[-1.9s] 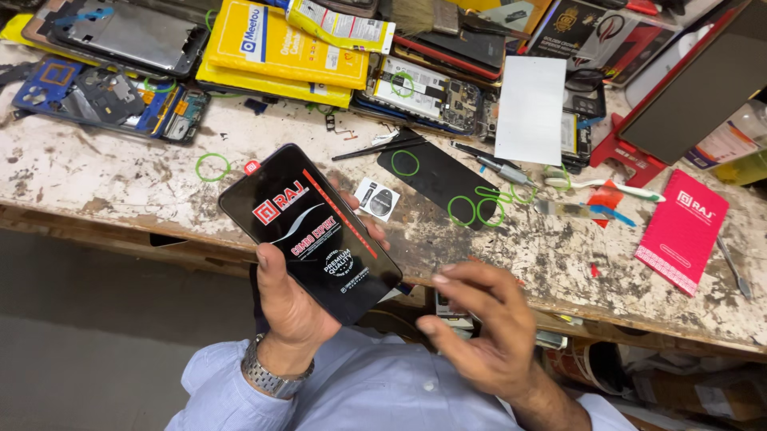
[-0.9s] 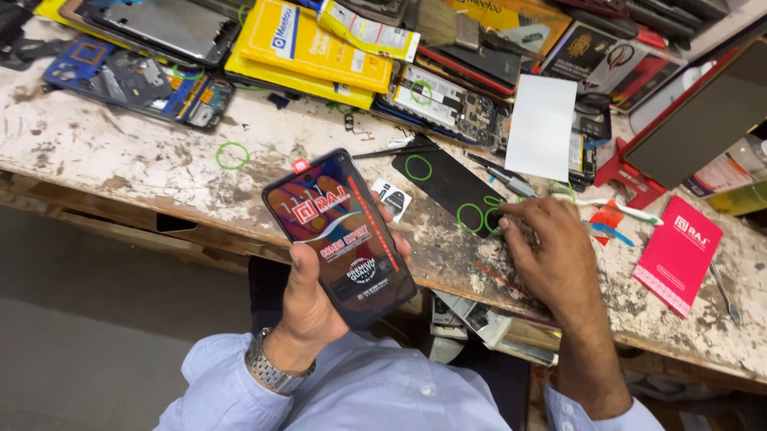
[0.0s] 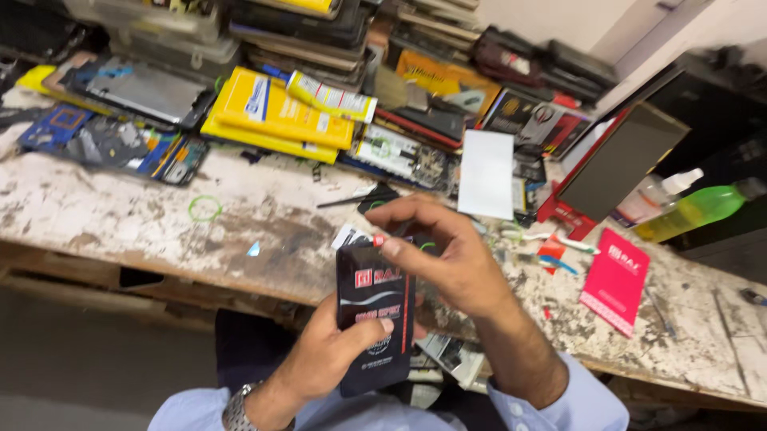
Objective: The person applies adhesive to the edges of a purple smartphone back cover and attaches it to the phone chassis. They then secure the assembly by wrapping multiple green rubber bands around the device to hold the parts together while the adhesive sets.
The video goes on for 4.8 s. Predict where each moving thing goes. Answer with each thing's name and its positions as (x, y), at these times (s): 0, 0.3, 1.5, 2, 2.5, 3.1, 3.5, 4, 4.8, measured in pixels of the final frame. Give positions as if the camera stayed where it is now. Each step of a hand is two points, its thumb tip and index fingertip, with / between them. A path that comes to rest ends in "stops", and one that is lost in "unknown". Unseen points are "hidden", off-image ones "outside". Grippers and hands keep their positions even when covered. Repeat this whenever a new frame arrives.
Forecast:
purple smartphone: (375, 314) (392, 290) (382, 270) (343, 255) (346, 249) (360, 252) stops
clear printed screen film: (375, 309) (392, 286) (396, 263) (398, 337) (678, 273) (617, 271) stops
left hand: (384, 323)/(406, 296) (398, 303)/(422, 272) (393, 268)/(409, 241) (286, 201)/(369, 210) (275, 200)/(379, 208) (298, 208)/(383, 211) (305, 211)/(380, 210) (302, 209)/(379, 206) (336, 216)/(385, 220)
right hand: (387, 245)/(377, 217) (446, 203)/(423, 184) (417, 269)/(424, 264) (466, 391)/(475, 385) (712, 279)/(734, 275) (682, 299)/(718, 302) (678, 307)/(713, 308) (677, 303)/(713, 300) (696, 295)/(718, 291)

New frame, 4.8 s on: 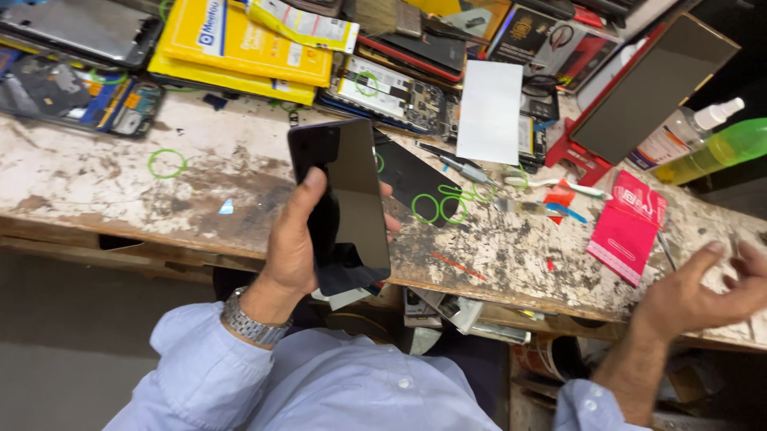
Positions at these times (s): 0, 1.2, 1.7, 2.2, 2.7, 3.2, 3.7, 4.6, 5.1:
purple smartphone: (342, 206) (334, 213) (338, 209) (335, 208) (328, 207) (323, 212) (325, 210) stops
green rubber band: (453, 210) hidden (508, 196) (477, 207) hidden hidden hidden hidden hidden
left hand: (311, 168)/(373, 170) (270, 171)/(354, 164) (279, 175)/(357, 159) (267, 173)/(354, 161) (246, 175)/(353, 163) (243, 183)/(346, 161) (246, 175)/(351, 160) (247, 179)/(348, 157) (249, 184)/(351, 165)
right hand: (719, 250)/(746, 246) (475, 216)/(479, 210) (500, 209)/(514, 204) (472, 217)/(483, 196) (469, 210)/(460, 204) (455, 217)/(463, 197) (458, 219)/(471, 194) stops

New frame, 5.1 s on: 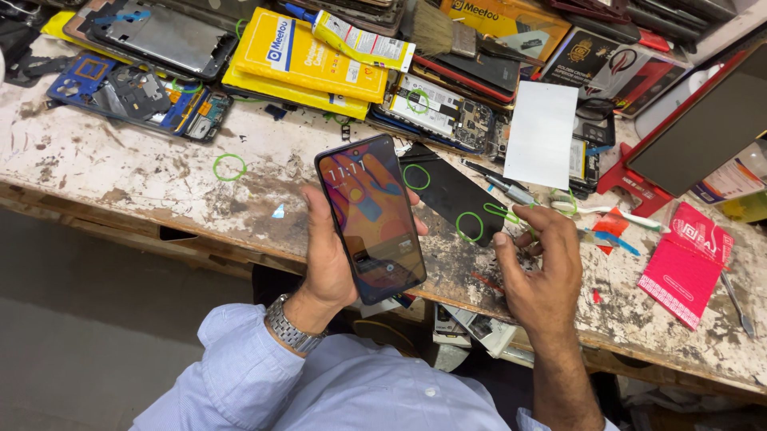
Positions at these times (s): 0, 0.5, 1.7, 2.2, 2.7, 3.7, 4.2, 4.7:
purple smartphone: (372, 219) (369, 219) (368, 220) (365, 220) (365, 218) (377, 228) (417, 293) (438, 298)
left hand: (300, 191)/(395, 178) (301, 193)/(392, 182) (298, 194)/(393, 184) (290, 191)/(384, 177) (293, 196)/(383, 174) (376, 221)/(398, 191) (385, 331)/(395, 279) (438, 321)/(444, 285)
right hand: (500, 236)/(516, 211) (500, 236)/(515, 213) (502, 235)/(517, 211) (500, 238)/(517, 214) (502, 237)/(518, 214) (453, 294)/(451, 259) (478, 331)/(479, 295) (477, 325)/(478, 295)

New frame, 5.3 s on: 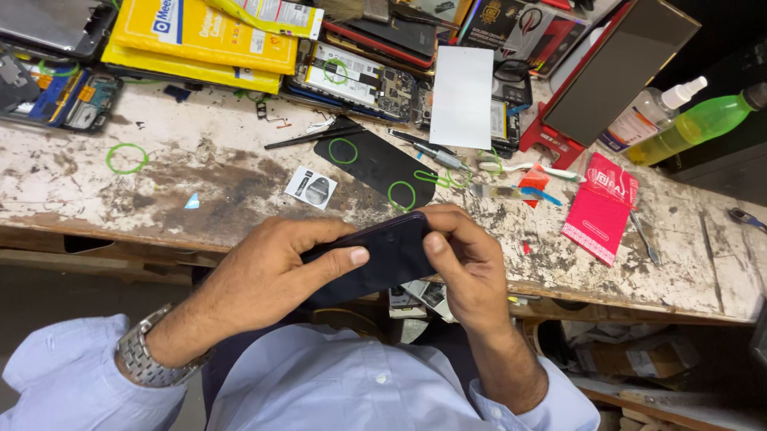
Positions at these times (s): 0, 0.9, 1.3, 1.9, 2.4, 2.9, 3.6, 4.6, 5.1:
purple smartphone: (354, 266) (357, 275) (374, 266) (356, 267) (369, 282) (351, 266) (327, 277) (319, 303) (310, 313)
green rubber band: (435, 232) (456, 218) (385, 246) (370, 254) (376, 285) (378, 259) (360, 242) (356, 265) (348, 273)
left hand: (359, 258)/(362, 251) (363, 252)/(374, 245) (368, 248)/(367, 238) (369, 291)/(388, 273) (371, 322)/(399, 319) (349, 301)/(360, 292) (319, 221)/(374, 256) (317, 232)/(366, 291) (305, 246)/(356, 282)
right hand: (431, 238)/(415, 228) (555, 274)/(483, 196) (413, 277)/(408, 251) (403, 305)/(410, 268) (496, 333)/(430, 251) (392, 319)/(413, 284) (393, 292)/(412, 242) (391, 285)/(403, 265) (381, 293)/(403, 271)

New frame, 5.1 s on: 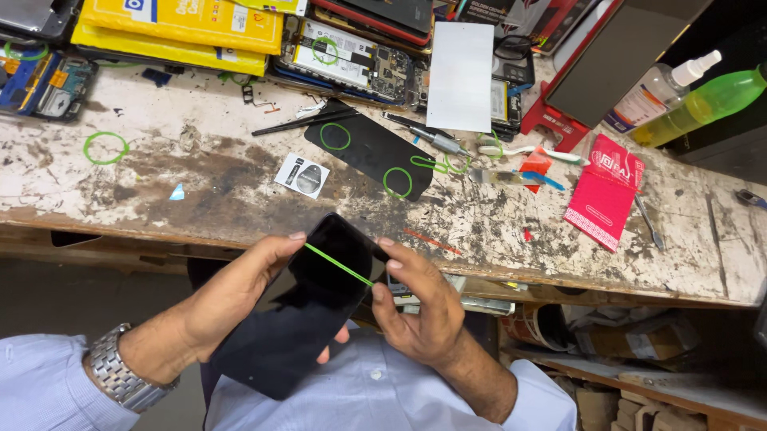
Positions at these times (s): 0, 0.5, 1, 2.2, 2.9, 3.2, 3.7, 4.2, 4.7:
purple smartphone: (300, 306) (290, 253) (303, 223) (340, 234) (361, 250) (332, 227) (374, 257) (310, 195) (337, 202)
green rubber band: (339, 265) (304, 202) (298, 168) (274, 224) (301, 272) (311, 289) (297, 272) (282, 254) (313, 265)
green rubber band: (397, 182) (392, 180) (379, 186) hidden hidden (476, 235) (429, 249) (374, 197) (403, 198)
left hand: (293, 237)/(348, 273) (237, 177)/(335, 204) (226, 160)/(339, 175) (288, 248)/(312, 204) (367, 253)/(366, 224) (317, 174)/(334, 174) (385, 252)/(375, 230) (300, 158)/(307, 140) (310, 158)/(322, 140)
right hand: (373, 285)/(396, 262) (396, 194)/(399, 182) (394, 193)/(396, 187) (419, 254)/(421, 236) (421, 254)/(429, 220) (491, 224)/(528, 168) (425, 261)/(488, 159) (460, 266)/(460, 251) (632, 306)/(578, 309)

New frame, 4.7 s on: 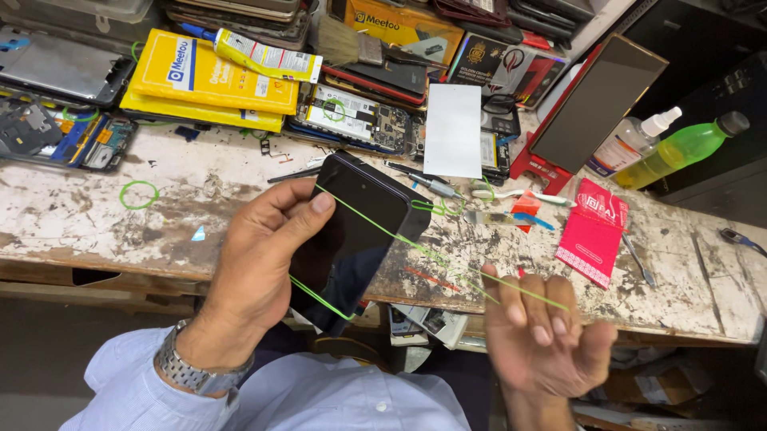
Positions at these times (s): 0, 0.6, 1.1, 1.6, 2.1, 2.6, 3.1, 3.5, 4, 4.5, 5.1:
purple smartphone: (344, 242) (383, 283) (377, 263) (354, 281) (354, 279) (368, 277) (373, 273) (371, 273) (368, 273) (350, 273) (339, 279)
green rubber band: (321, 299) hidden hidden (315, 331) (323, 330) (358, 329) (375, 325) (375, 326) (371, 325) (362, 322) (346, 331)
green rubber band: (401, 238) (403, 297) (386, 262) (386, 247) (384, 238) (372, 226) (370, 220) (369, 225) (366, 225) (340, 224) (331, 225)
left hand: (322, 204)/(333, 189) (369, 291)/(373, 263) (367, 270)/(369, 245) (360, 244)/(361, 226) (350, 234)/(357, 224) (340, 231)/(347, 225) (329, 230)/(348, 223) (323, 228)/(352, 220) (318, 233)/(348, 217) (339, 251)/(337, 225) (328, 257)/(294, 191)
right hand: (611, 335)/(563, 340) (451, 348)/(411, 261) (378, 344)/(390, 273) (404, 314)/(434, 289) (417, 300)/(444, 267) (399, 316)/(411, 277) (420, 298)/(434, 259) (418, 295)/(421, 267) (412, 295)/(416, 267) (417, 263)/(416, 245) (444, 200)/(445, 198)

